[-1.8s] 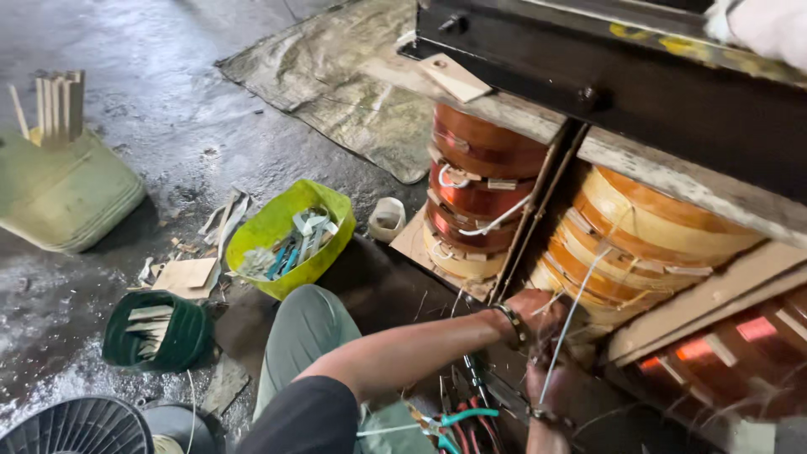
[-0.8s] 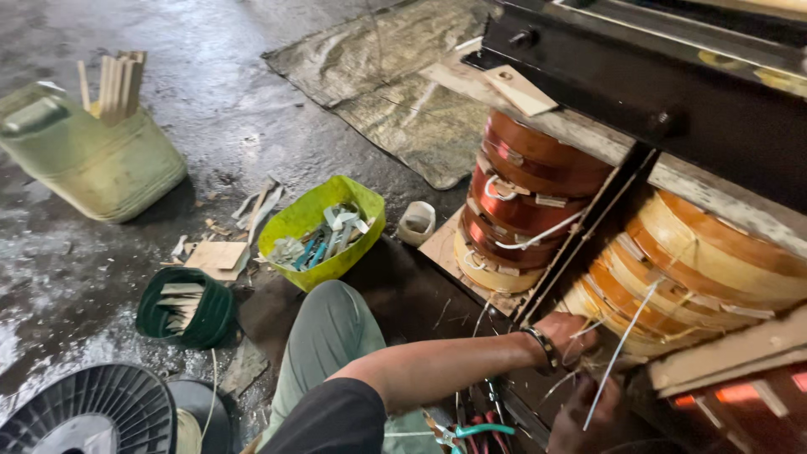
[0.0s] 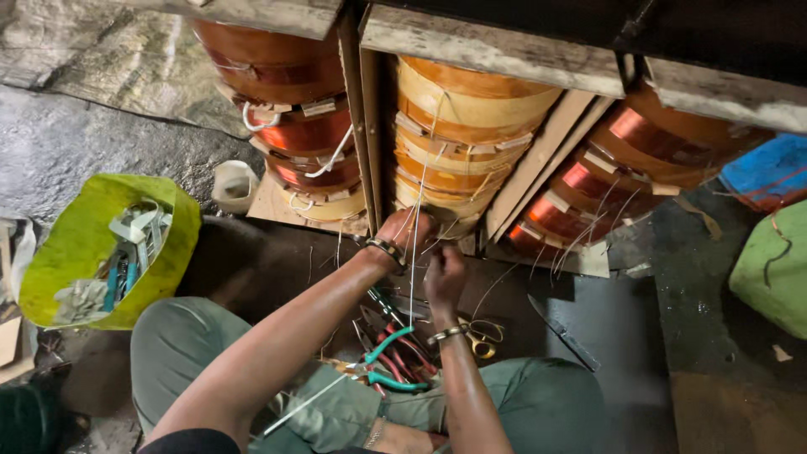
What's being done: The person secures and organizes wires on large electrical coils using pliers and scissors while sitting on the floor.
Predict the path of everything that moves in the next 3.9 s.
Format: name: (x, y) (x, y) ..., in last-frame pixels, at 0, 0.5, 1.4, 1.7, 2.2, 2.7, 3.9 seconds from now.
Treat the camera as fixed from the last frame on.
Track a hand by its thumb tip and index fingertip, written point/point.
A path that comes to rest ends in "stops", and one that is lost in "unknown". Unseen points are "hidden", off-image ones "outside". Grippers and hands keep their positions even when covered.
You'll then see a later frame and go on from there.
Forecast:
teal-handled cutting pliers: (376, 366) (376, 366) (376, 366) (376, 366) (369, 360) (403, 293) (407, 273)
right hand: (435, 252)/(437, 249) (434, 249)/(438, 245) (437, 253)/(442, 245) (443, 252)/(445, 245) (386, 366)/(377, 339) (388, 294)/(390, 289) (398, 277)/(399, 276)

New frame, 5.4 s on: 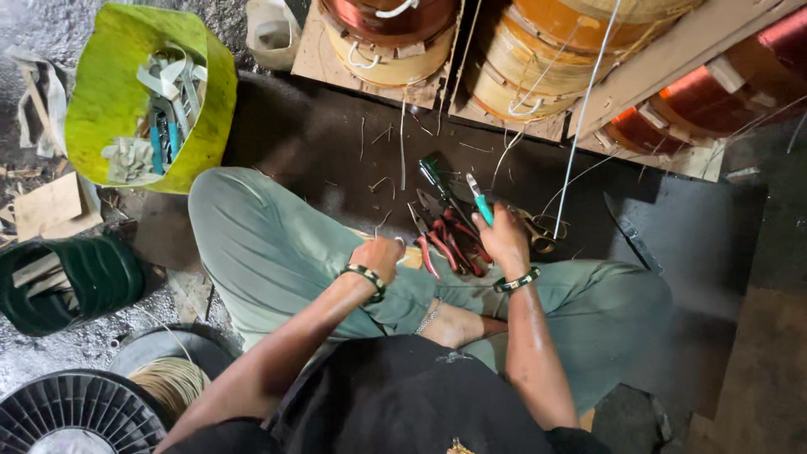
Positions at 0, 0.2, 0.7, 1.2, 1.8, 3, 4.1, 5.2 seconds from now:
teal-handled cutting pliers: (480, 202) (475, 200) (419, 218) (392, 225) (394, 224) (431, 242) (420, 243) (420, 243)
white insulating sleeve: hidden (371, 241) (340, 219) (309, 203) (303, 209) (377, 221) (509, 184) hidden
left hand: (388, 259)/(392, 251) (389, 228)/(386, 214) (350, 216)/(367, 170) (343, 225)/(363, 183) (339, 231)/(369, 187) (378, 247)/(402, 197) (461, 192)/(462, 189) (454, 186)/(460, 179)
right hand: (475, 214)/(492, 210) (467, 217)/(474, 215) (411, 232)/(409, 225) (380, 239)/(374, 231) (375, 235)/(374, 232) (419, 234)/(423, 208) (497, 180)/(493, 170) (444, 248)/(444, 231)

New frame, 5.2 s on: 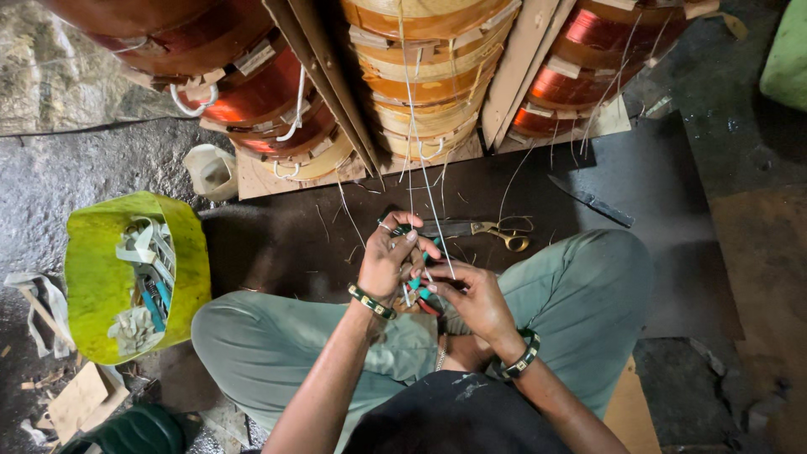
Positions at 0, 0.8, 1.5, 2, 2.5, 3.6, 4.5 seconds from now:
white insulating sleeve: hidden hidden hidden hidden hidden (420, 159) (449, 197)
left hand: (415, 231)/(418, 223) (418, 225)/(419, 218) (422, 193)/(417, 191) (434, 156)/(434, 158) (444, 159)/(439, 160) (416, 154)/(424, 157) (401, 163)/(392, 124)
right hand: (430, 287)/(425, 272) (429, 284)/(425, 271) (428, 232)/(423, 226) (410, 212)/(409, 201) (357, 192)/(356, 184) (426, 187)/(424, 173) (466, 181)/(458, 174)

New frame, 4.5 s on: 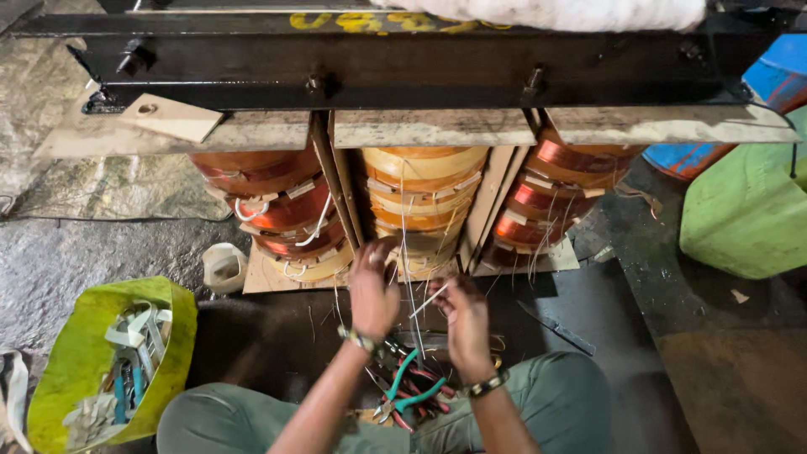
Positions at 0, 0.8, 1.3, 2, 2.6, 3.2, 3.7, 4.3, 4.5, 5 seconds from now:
white insulating sleeve: (429, 300) (437, 323) (431, 339) (438, 339) (442, 281) (442, 264) (445, 238) (443, 223) (442, 221) (447, 227)
left hand: (391, 269)/(387, 239) (424, 244)/(426, 244) (441, 232)/(448, 243) (444, 231)/(451, 243) (443, 237)/(447, 235) (441, 230)/(443, 235) (447, 236)/(444, 240) (437, 237)/(435, 240) (432, 237)/(430, 239) (400, 262)/(402, 254)
right hand: (443, 288)/(437, 282) (446, 298)/(439, 291) (437, 315)/(433, 307) (439, 311)/(434, 306) (445, 249)/(442, 240) (444, 262)/(443, 255) (448, 265)/(446, 257) (440, 265)/(436, 259) (432, 266)/(429, 264) (441, 250)/(438, 246)

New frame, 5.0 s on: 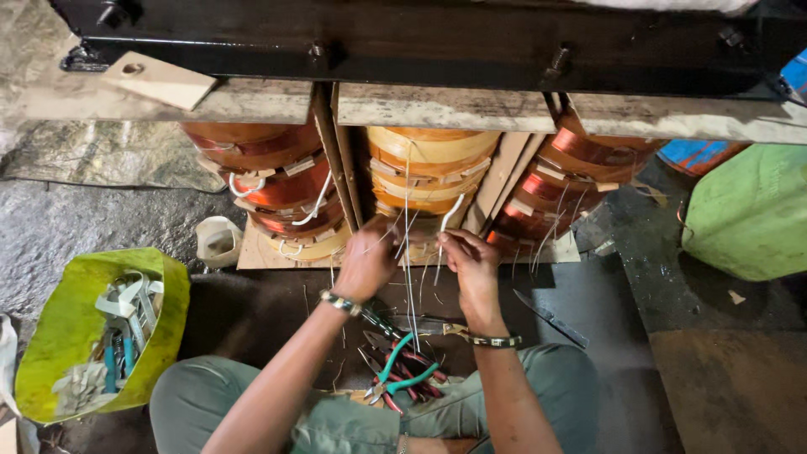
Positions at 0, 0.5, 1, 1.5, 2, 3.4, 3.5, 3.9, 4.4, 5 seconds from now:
left hand: (400, 247)/(403, 239) (425, 248)/(426, 235) (407, 249)/(413, 243) (411, 243)/(421, 230) (415, 236)/(417, 232) (419, 231)/(421, 228) stops
right hand: (444, 237)/(441, 232) (442, 246)/(439, 235) (444, 241)/(439, 239) (440, 242)/(436, 237) (440, 239)/(432, 237) (435, 248)/(434, 237) (439, 245)/(436, 237) (438, 249)/(443, 239) (441, 251)/(448, 238) (430, 249)/(434, 241)

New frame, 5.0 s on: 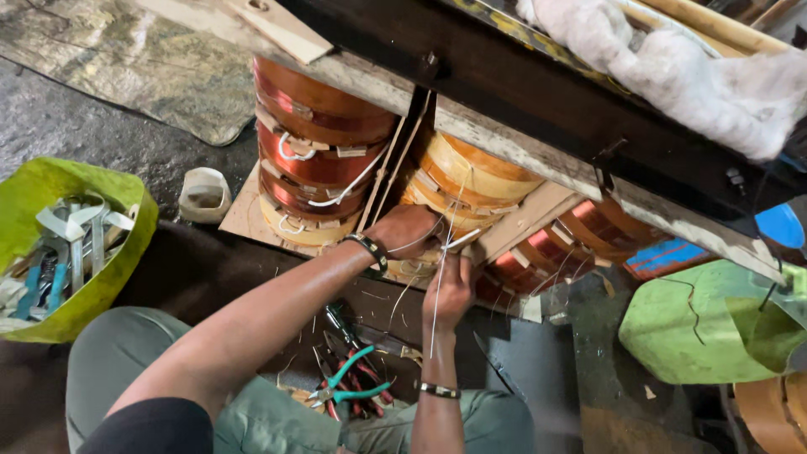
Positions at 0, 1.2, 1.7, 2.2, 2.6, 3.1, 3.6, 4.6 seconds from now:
teal-handled cutting pliers: (339, 387) (339, 387) (339, 387) (362, 374) (365, 354) (427, 274) (426, 272) (405, 364)
white insulating sleeve: (462, 240) (461, 239) (478, 238) stops
left hand: (430, 243)/(439, 239) (431, 243)/(440, 242) (431, 250)/(446, 248) (444, 250)/(455, 237) (422, 243)/(433, 239) (427, 247)/(424, 247) (421, 248)/(418, 252) (432, 277)/(444, 258)
right hand: (439, 263)/(444, 257) (450, 257)/(452, 252) (447, 274)/(462, 268) (371, 355)/(379, 337) (361, 364)/(371, 359) (408, 279)/(411, 279) (407, 286)/(398, 282) (398, 359)/(394, 364)

